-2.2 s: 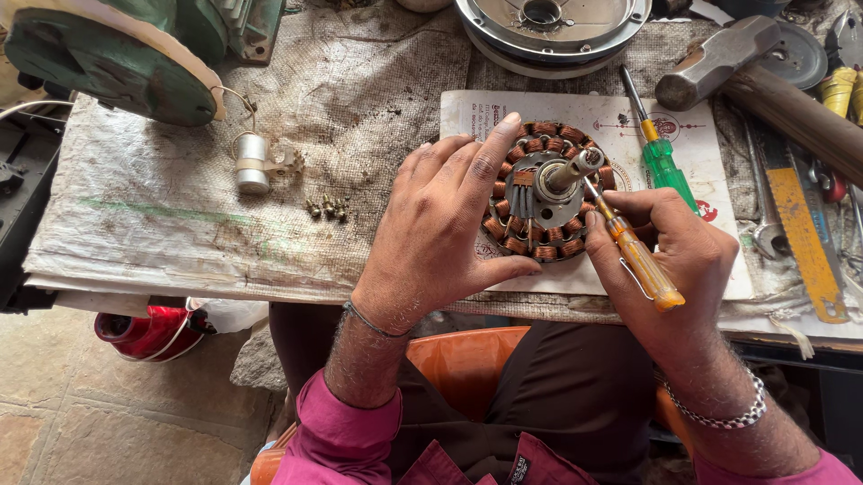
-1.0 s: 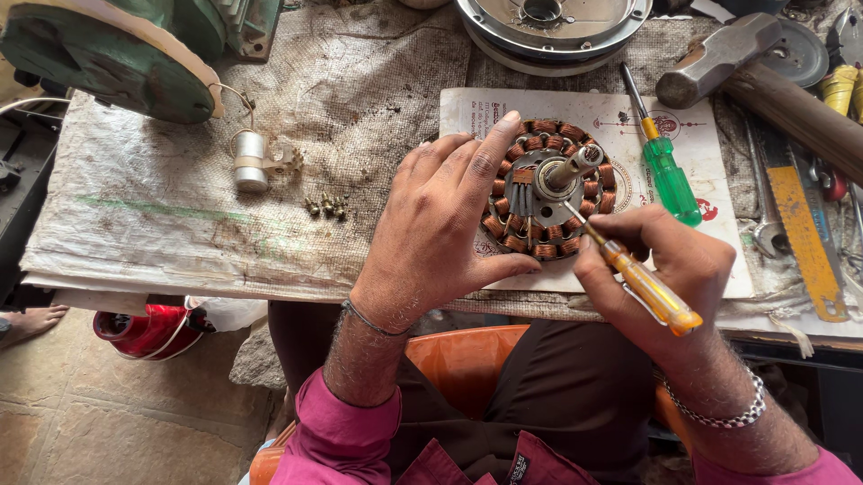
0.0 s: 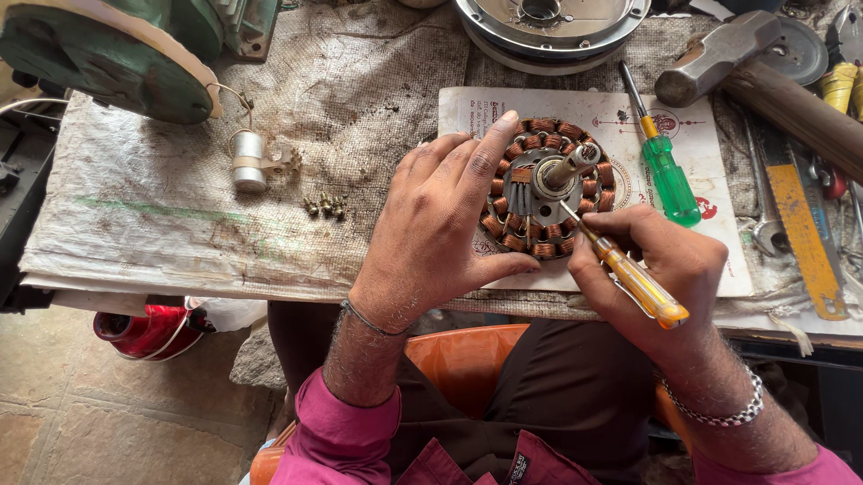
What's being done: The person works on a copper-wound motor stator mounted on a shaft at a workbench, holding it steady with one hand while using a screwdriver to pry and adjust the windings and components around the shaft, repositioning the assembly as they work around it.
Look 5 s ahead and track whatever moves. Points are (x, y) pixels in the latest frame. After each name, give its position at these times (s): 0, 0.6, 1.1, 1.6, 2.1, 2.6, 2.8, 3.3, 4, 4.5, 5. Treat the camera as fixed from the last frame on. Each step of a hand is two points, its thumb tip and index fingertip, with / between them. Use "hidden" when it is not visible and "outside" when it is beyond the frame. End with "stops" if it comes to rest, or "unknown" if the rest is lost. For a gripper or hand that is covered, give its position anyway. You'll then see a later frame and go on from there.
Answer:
amber-handled tester screwdriver: (623, 265) (636, 247) (650, 250) (636, 246) (634, 239) (636, 248) (636, 252) (634, 250) (631, 262) (613, 270) (609, 271)
right hand: (579, 238)/(596, 214) (590, 216)/(608, 197) (597, 212)/(619, 202) (595, 221)/(608, 200) (596, 216)/(610, 196) (598, 223)/(606, 207) (596, 226)/(604, 208) (593, 224)/(603, 204) (590, 234)/(592, 215) (573, 252)/(577, 229) (571, 254)/(574, 232)

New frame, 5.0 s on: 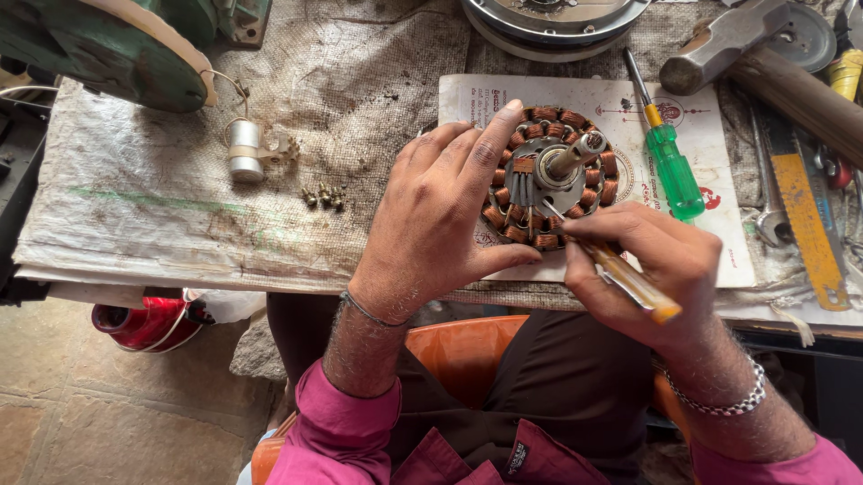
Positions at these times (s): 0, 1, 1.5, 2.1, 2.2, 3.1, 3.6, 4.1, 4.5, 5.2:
amber-handled tester screwdriver: (611, 261) (635, 235) (634, 253) (638, 247) (640, 245) (640, 237) (638, 233) (629, 234) (636, 228) (632, 224)
left hand: (540, 263)/(508, 98) (539, 266)/(502, 95) (531, 269)/(500, 95) (527, 263)/(509, 113) (527, 262)/(516, 120) (538, 250)/(535, 159) (539, 250)/(526, 170) (537, 257)/(531, 170) (531, 256)/(525, 120) (531, 260)/(506, 102)
right hand: (573, 245)/(576, 222) (600, 208)/(616, 189) (593, 218)/(603, 208) (595, 215)/(606, 203) (603, 215)/(615, 198) (600, 204)/(615, 194) (606, 210)/(620, 193) (598, 217)/(608, 183) (601, 209)/(626, 184) (603, 214)/(621, 180)

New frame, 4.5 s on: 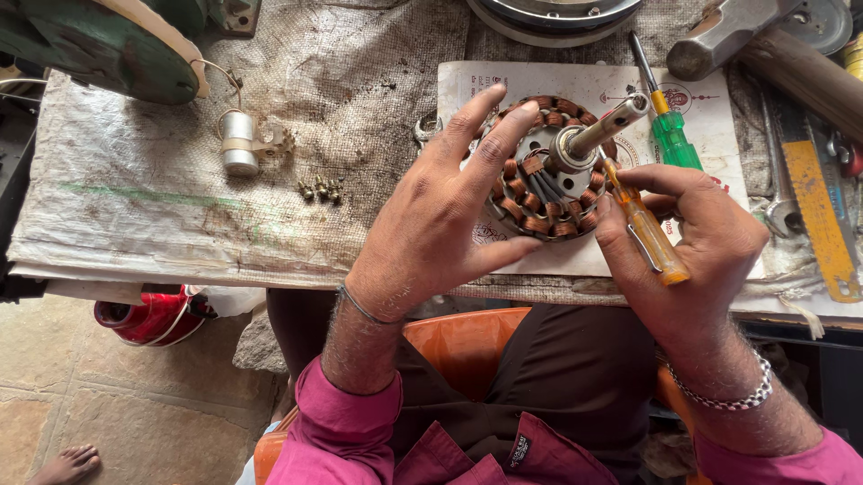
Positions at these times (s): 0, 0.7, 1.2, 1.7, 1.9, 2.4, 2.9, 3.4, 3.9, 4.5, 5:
amber-handled tester screwdriver: (641, 220) (637, 215) (643, 216) (634, 209) (632, 214) (627, 209) (637, 211) (626, 214) (621, 216) (628, 231) (618, 208)
left hand: (533, 249)/(527, 108) (533, 252)/(507, 90) (531, 256)/(506, 85) (523, 256)/(507, 89) (523, 257)/(506, 90) (524, 258)/(507, 93) (522, 259)/(507, 94) (515, 257)/(507, 100) stops
right hand: (605, 200)/(630, 175) (607, 205)/(626, 171) (613, 197)/(630, 172) (607, 194)/(623, 169) (605, 196)/(620, 178) (601, 195)/(619, 172) (606, 192)/(623, 177) (599, 199)/(612, 178) (596, 206)/(608, 180) (603, 216)/(612, 192) (592, 202)/(608, 172)

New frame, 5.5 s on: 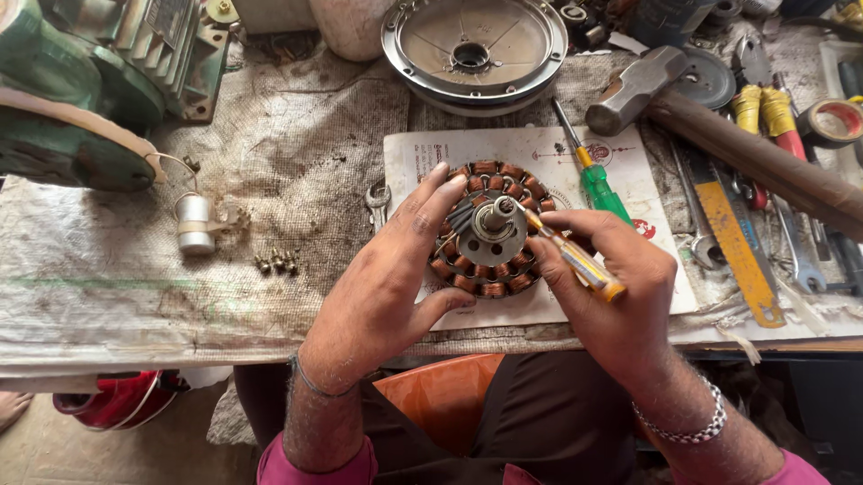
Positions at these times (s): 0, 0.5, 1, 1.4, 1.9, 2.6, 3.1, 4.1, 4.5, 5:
amber-handled tester screwdriver: (566, 251) (570, 253) (564, 251) (551, 259) (540, 261) (551, 257) (572, 281) (625, 257) (642, 237) (625, 236)
left hand: (470, 309)/(457, 175) (470, 309)/(451, 175) (468, 306)/(449, 172) (465, 303)/(443, 169) (469, 306)/(427, 161) (469, 300)/(436, 160) (478, 300)/(434, 158) (493, 293)/(433, 157) (480, 290)/(422, 158) (443, 303)/(425, 168)
right hand: (538, 245)/(552, 217) (546, 244)/(556, 221) (539, 245)/(550, 221) (528, 257)/(541, 231) (518, 260)/(528, 233) (530, 251)/(540, 225) (550, 265)/(555, 249) (596, 243)/(625, 228) (621, 239)/(628, 199) (599, 233)/(602, 205)

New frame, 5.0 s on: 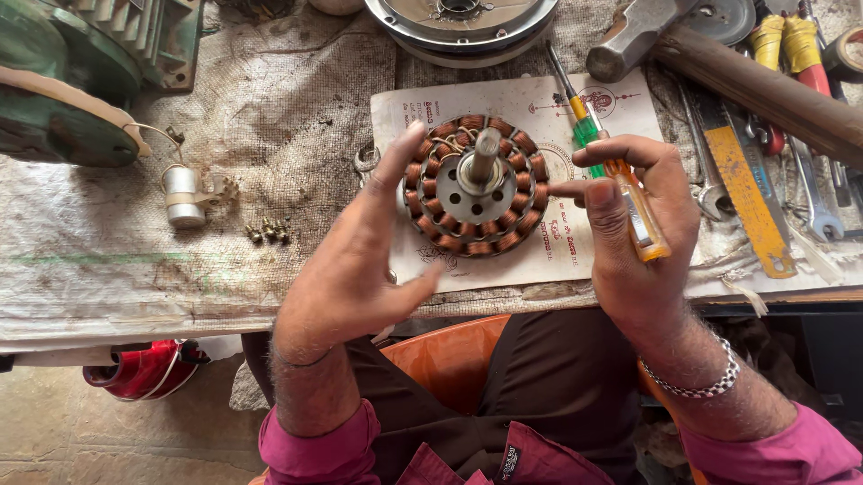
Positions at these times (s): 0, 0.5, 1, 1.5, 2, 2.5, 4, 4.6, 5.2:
amber-handled tester screwdriver: (628, 189) (619, 198) (594, 257) (550, 254) (543, 250) (542, 261) (537, 263) (598, 200) (575, 208)
left hand: (441, 267)/(414, 125) (451, 250)/(394, 110) (448, 243)/(396, 109) (450, 244)/(400, 110) (449, 241)/(401, 109) (461, 259)/(417, 113) (470, 237)/(481, 225) (428, 225)/(447, 205) (429, 219)/(445, 197)
right hand: (600, 186)/(604, 157) (584, 188)/(591, 167) (554, 231)/(557, 219) (527, 245)/(522, 228) (514, 246)/(520, 229) (513, 255)/(520, 246) (520, 259)/(516, 244) (535, 197)/(581, 169) (553, 203)/(562, 175)

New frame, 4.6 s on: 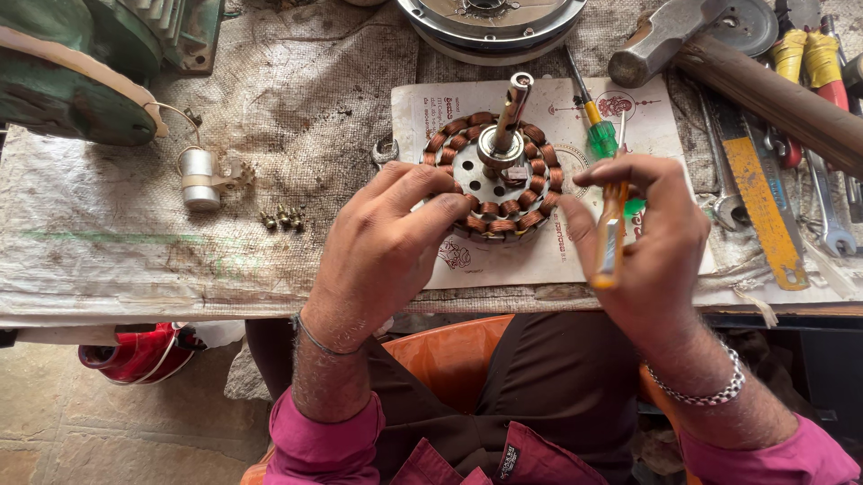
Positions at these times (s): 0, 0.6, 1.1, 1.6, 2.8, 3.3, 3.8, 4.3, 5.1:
amber-handled tester screwdriver: (614, 205) (589, 211) (585, 209) (573, 247) (555, 252) (556, 251) stops
left hand: (442, 221)/(463, 202) (443, 215)/(461, 194) (445, 212)/(461, 195) (443, 207)/(456, 191) stops
right hand: (550, 199)/(598, 173) (566, 206)/(578, 178) (566, 212)/(570, 180) (543, 234)/(553, 221) (521, 255)/(538, 231) (521, 249)/(536, 229) stops

